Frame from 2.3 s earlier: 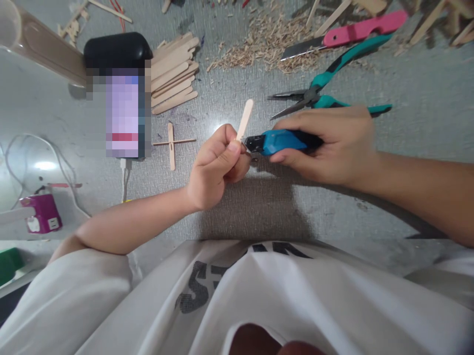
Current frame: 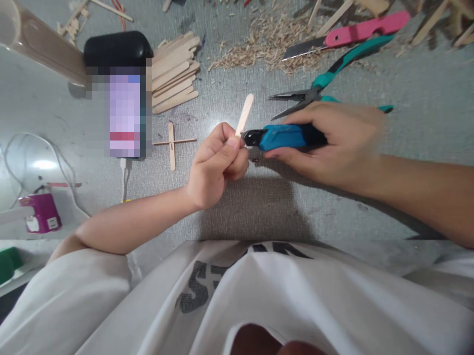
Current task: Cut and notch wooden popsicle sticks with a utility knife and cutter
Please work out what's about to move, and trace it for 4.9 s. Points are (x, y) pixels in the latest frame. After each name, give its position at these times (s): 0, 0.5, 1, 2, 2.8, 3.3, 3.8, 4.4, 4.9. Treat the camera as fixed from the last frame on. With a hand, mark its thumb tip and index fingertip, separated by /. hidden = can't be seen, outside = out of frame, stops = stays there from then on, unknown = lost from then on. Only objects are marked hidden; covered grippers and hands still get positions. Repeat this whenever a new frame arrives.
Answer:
blue utility knife: (284, 137) (289, 136) (288, 139) (288, 145) (289, 133) (287, 134) (326, 110) (354, 99) (361, 100)
wooden popsicle stick: (241, 127) (242, 126) (244, 127) (249, 131) (245, 121) (250, 124) (252, 149) (271, 183) (268, 188)
left hand: (242, 123)/(230, 143) (243, 123)/(230, 145) (245, 127)/(233, 147) (249, 138)/(246, 144) (245, 122)/(238, 142) (248, 137)/(238, 131) (244, 139)/(245, 142) (262, 183)/(258, 192) (258, 178)/(253, 186)
right hand: (260, 159)/(269, 131) (265, 161)/(271, 134) (268, 158)/(271, 143) (285, 159)/(285, 156) (293, 131)/(303, 165) (288, 143)/(288, 151) (353, 111)/(291, 129) (390, 97)/(305, 129) (406, 89)/(304, 130)

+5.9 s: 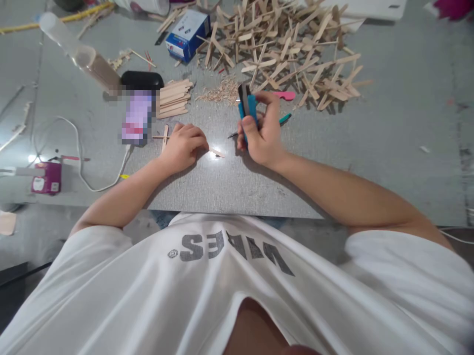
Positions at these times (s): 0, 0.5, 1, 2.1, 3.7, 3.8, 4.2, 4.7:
blue utility knife: (247, 108) (249, 148) (261, 166) (250, 178) (264, 180) (260, 178) (249, 173) (250, 175)
wooden popsicle stick: (212, 151) (216, 157) (219, 164) (218, 163) (225, 165) (225, 164) stops
left hand: (195, 148)/(205, 151) (206, 149)/(210, 156) (212, 157)/(213, 163) (215, 158)/(215, 165) (212, 156)/(216, 160) (211, 156)/(215, 161) (215, 156)/(217, 161) (216, 156)/(218, 162)
right hand: (245, 119)/(244, 105) (237, 154)/(235, 125) (231, 170)/(226, 160) (223, 171)/(224, 173) (233, 174)/(231, 167) (233, 173)/(231, 166) (226, 167)/(225, 164) (227, 169)/(223, 166)

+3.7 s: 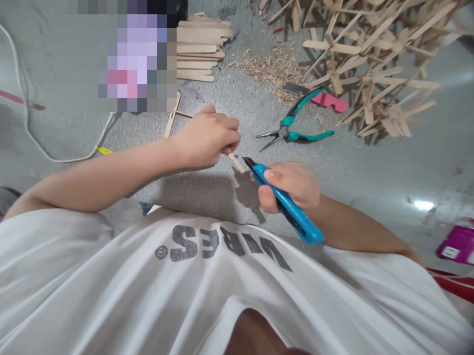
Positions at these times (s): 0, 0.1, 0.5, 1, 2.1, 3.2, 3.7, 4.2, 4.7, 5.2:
blue utility knife: (284, 201) (278, 196) (271, 191) (271, 192) hidden (272, 188) (268, 189) (277, 190) (282, 194) (275, 185)

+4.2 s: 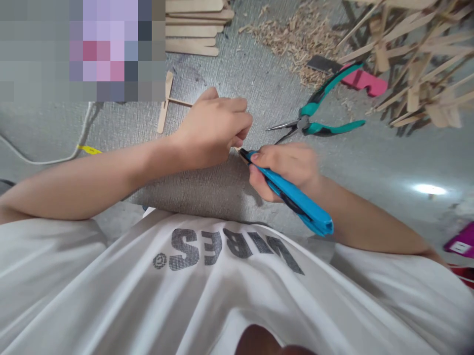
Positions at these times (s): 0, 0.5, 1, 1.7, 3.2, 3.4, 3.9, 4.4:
blue utility knife: (288, 193) (296, 201) (287, 189) (282, 198) (288, 191) (282, 191) (305, 177) (301, 177)
left hand: (229, 137)/(233, 142) (232, 135)/(234, 141) (231, 136)/(234, 143) (228, 136)/(233, 141) (234, 135)/(236, 136) (239, 134)/(236, 136) (235, 172)/(245, 140) (228, 164)/(251, 142)
right hand: (244, 165)/(255, 174) (257, 178)/(259, 177) (252, 168)/(250, 166) (246, 168)/(251, 177) (253, 169)/(252, 167) (249, 172)/(249, 169) (260, 172)/(255, 156) (256, 172)/(250, 157)

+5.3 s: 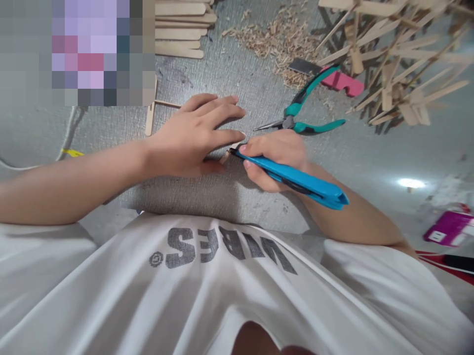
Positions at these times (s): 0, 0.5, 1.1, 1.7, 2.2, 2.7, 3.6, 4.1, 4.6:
blue utility knife: (292, 178) (286, 177) (278, 188) (282, 187) (283, 181) (288, 179) (284, 184) (282, 187) (291, 182)
wooden popsicle stick: (229, 152) (226, 151) (220, 158) (221, 155) (219, 157) (220, 156) (222, 159) (220, 154) (220, 155)
left hand: (220, 165)/(241, 145) (225, 167)/(244, 139) (212, 177)/(236, 139) (211, 175)/(235, 138) (211, 173)/(234, 137) (209, 173)/(236, 136) (212, 175)/(238, 141) (214, 172)/(240, 137) (213, 170)/(238, 138)
right hand: (245, 162)/(238, 162) (241, 162)/(237, 159) (234, 185)/(230, 164) (239, 173)/(227, 167) (237, 175)/(228, 160) (242, 167)/(233, 158) unknown

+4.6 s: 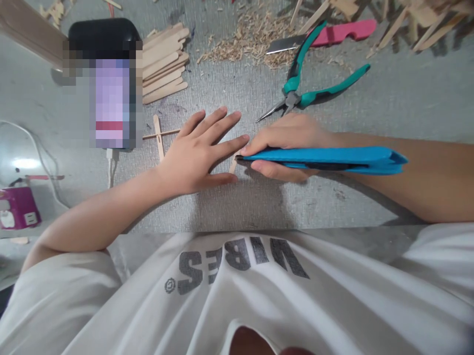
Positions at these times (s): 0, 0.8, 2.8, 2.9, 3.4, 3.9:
blue utility knife: (323, 160) (316, 168) hidden (308, 170) (307, 168) (304, 165)
left hand: (232, 179)/(247, 140) (226, 152)/(224, 154) (217, 148)/(220, 153) (222, 150)/(219, 156) stops

